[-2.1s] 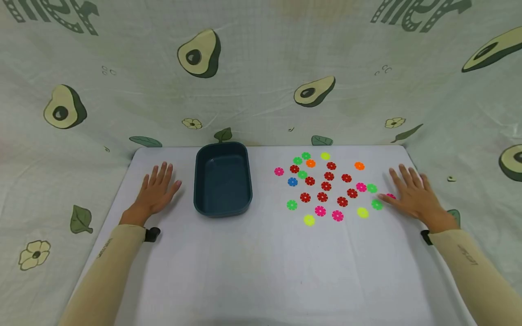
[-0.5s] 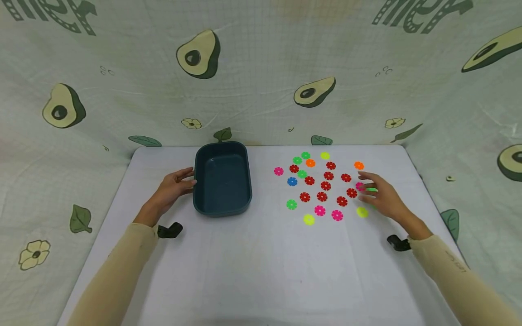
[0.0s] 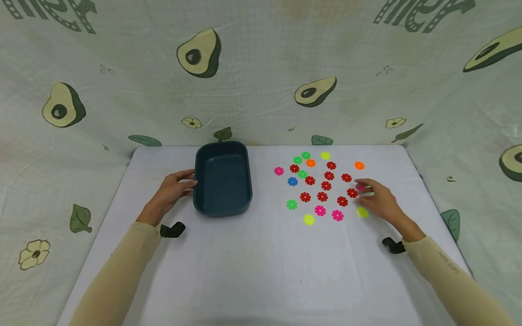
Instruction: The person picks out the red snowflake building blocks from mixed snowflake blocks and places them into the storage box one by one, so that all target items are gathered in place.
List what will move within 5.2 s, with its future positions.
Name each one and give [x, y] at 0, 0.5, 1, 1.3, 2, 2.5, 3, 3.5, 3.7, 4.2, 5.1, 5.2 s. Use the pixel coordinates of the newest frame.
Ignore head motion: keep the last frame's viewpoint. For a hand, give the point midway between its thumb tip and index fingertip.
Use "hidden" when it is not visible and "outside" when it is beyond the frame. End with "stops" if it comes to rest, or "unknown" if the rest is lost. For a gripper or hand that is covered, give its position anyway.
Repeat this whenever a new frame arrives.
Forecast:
red snowflake block: [352, 193] [352, 193] [352, 194] [352, 194] [351, 193] [324, 184] [287, 176] [257, 172] [249, 170] [230, 164] [221, 162] [220, 163]
right hand: [361, 191] [356, 193] [355, 192] [355, 194] [353, 192] [328, 184] [290, 175] [260, 172] [250, 169] [230, 163] [221, 162] [222, 162]

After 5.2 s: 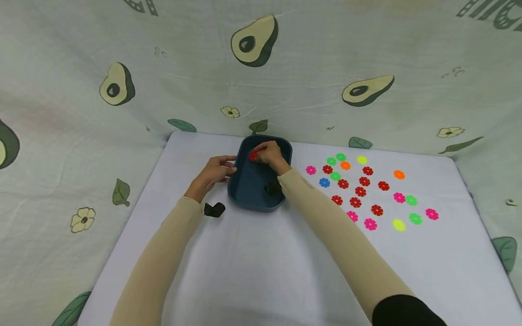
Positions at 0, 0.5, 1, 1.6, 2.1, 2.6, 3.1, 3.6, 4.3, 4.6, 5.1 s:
red snowflake block: [377, 210] [377, 210] [377, 210] [377, 210] [377, 210] [377, 210] [377, 210] [379, 207] [379, 208] [377, 205] [352, 185]
right hand: [256, 156] [256, 154] [269, 152] [311, 163] [352, 182] [386, 196] [394, 204] [387, 206] [383, 209] [384, 205] [358, 184]

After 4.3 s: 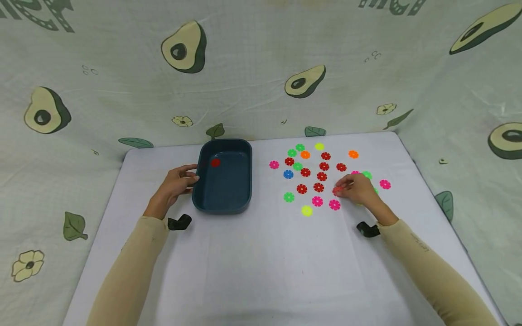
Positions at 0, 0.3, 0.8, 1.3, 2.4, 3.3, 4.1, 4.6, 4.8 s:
red snowflake block: [338, 191] [335, 189] [310, 174] [283, 170] [227, 168] [216, 169] [213, 173] stops
right hand: [340, 191] [340, 187] [313, 172] [287, 168] [227, 166] [217, 167] [215, 169] [219, 164] [226, 163]

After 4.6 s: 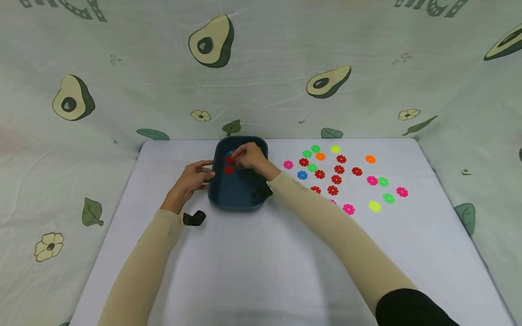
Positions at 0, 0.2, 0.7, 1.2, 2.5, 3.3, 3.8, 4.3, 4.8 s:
red snowflake block: [356, 171] [356, 171] [356, 171] [356, 171] [356, 171] [357, 170] [357, 172] [355, 175] [341, 177]
right hand: [235, 161] [243, 160] [275, 162] [311, 167] [369, 170] [362, 169] [361, 172] [358, 176] [346, 176]

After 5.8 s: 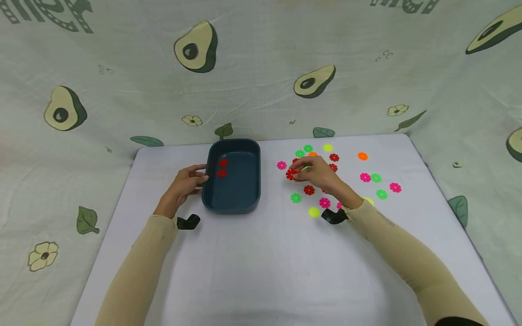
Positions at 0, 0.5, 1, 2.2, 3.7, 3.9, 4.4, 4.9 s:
red snowflake block: [291, 175] [266, 175] [247, 177] [228, 176] [223, 182] stops
right hand: [295, 173] [268, 174] [248, 176] [229, 176] [224, 183] [224, 182] [223, 179] [231, 174]

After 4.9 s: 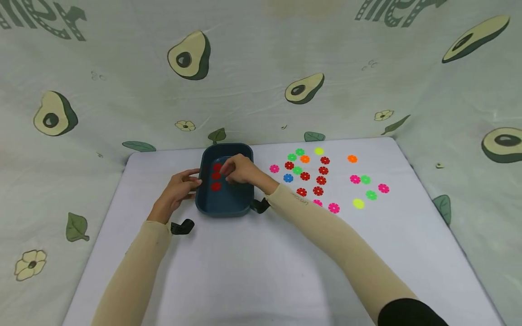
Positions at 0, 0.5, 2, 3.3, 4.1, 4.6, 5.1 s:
red snowflake block: [302, 192] [302, 192] [302, 192] [301, 192] [287, 188] [267, 185] [243, 184]
right hand: [224, 178] [255, 179] [308, 191] [302, 193] [289, 188] [269, 184] [245, 183]

